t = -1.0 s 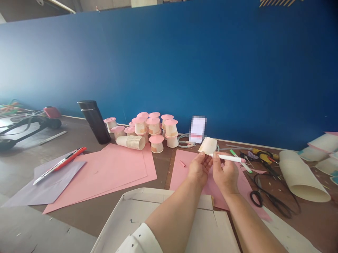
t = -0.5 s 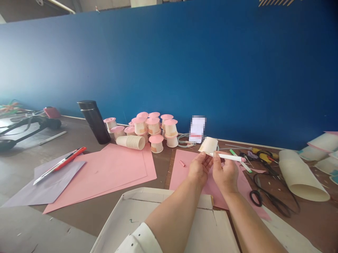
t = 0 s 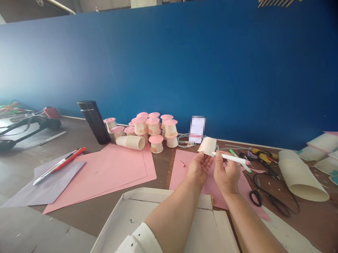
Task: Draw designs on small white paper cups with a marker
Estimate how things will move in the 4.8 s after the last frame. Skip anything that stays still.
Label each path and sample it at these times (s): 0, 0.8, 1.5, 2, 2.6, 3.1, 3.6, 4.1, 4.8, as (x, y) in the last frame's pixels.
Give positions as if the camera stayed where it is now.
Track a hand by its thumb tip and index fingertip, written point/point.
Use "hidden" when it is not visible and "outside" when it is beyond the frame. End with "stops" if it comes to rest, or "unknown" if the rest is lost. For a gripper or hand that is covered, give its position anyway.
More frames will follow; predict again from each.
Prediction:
small white paper cup: (208, 146) (208, 146) (209, 147) (208, 147) (208, 147) (207, 147) (213, 150) (220, 150) (209, 147)
left hand: (202, 152)/(205, 151) (203, 152)/(206, 151) (203, 152)/(206, 152) (202, 152)/(204, 152) (202, 153)/(203, 153) (201, 153)/(203, 152) (203, 153)/(205, 154) (214, 155)/(217, 156) (210, 153)/(210, 154)
right hand: (218, 154)/(218, 152) (216, 155)/(216, 153) (216, 155)/(215, 153) (216, 155)/(215, 153) (216, 155)/(215, 154) (215, 155)/(214, 154) (224, 151)/(226, 151) (222, 152)/(219, 153) (223, 153)/(222, 147)

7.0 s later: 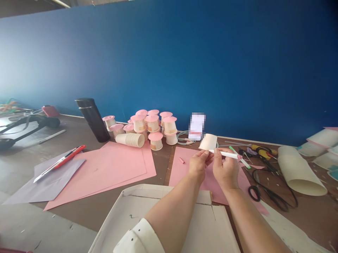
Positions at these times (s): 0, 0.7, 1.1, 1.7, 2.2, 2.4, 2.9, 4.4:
white marker with pink end: (226, 154) (230, 155) (227, 154) (227, 153) (226, 154) (227, 154) (233, 155) (228, 153)
left hand: (210, 150)/(211, 150) (208, 150)/(208, 151) (209, 150)/(210, 150) (210, 150)/(211, 150) (209, 150)/(210, 153) (209, 150)/(210, 153) (205, 150)/(204, 151) (209, 151)/(210, 152)

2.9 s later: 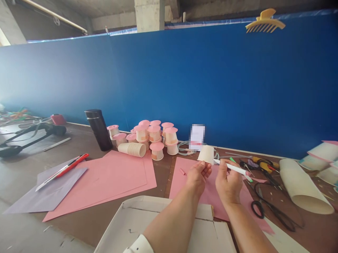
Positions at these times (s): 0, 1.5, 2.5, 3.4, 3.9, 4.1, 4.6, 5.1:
white marker with pink end: (232, 167) (227, 166) (224, 166) (229, 167) (229, 168) (228, 167) (228, 165) (225, 165)
left hand: (205, 161)/(205, 162) (209, 162)/(210, 163) (209, 163)/(211, 165) (206, 163)/(207, 164) stops
right hand: (223, 162)/(222, 161) (218, 163)/(217, 162) (216, 163)/(215, 163) (220, 162)/(221, 158) (220, 163)/(221, 159) (218, 163)/(219, 159) (219, 163)/(220, 159) (215, 163)/(217, 161)

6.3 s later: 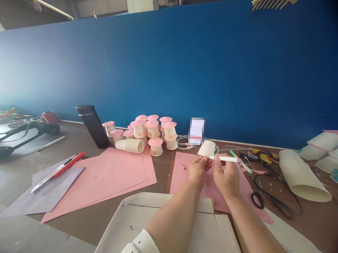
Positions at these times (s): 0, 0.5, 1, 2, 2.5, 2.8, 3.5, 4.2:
left hand: (208, 155)/(209, 157) (210, 156)/(212, 157) (211, 158)/(214, 159) (211, 159)/(215, 164) (207, 154)/(208, 154) stops

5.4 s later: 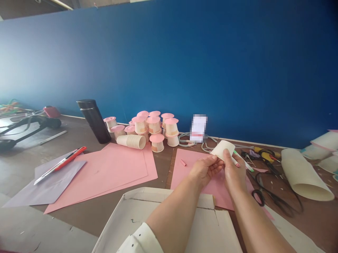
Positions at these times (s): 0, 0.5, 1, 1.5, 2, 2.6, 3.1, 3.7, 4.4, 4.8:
small white paper cup: (222, 149) (211, 145) (210, 145) stops
white marker with pink end: (234, 162) (236, 158) (229, 158) (228, 157) (227, 157) (231, 157) (230, 157) (232, 157) (228, 156) (227, 155)
left hand: (216, 156)/(218, 158) (211, 153)/(212, 154) (213, 153)/(214, 154) (213, 153)/(215, 154) (213, 153)/(214, 155) (212, 152)/(213, 155) (213, 153)/(215, 155) (210, 151)/(211, 153) stops
right hand: (225, 153)/(222, 153) (228, 152)/(229, 148) (218, 154)/(217, 152) (218, 154)/(216, 152) (217, 154)/(215, 153) (221, 154)/(220, 152) (220, 154)/(219, 150) (221, 154)/(219, 151) (219, 154)/(216, 152) (218, 153)/(216, 152)

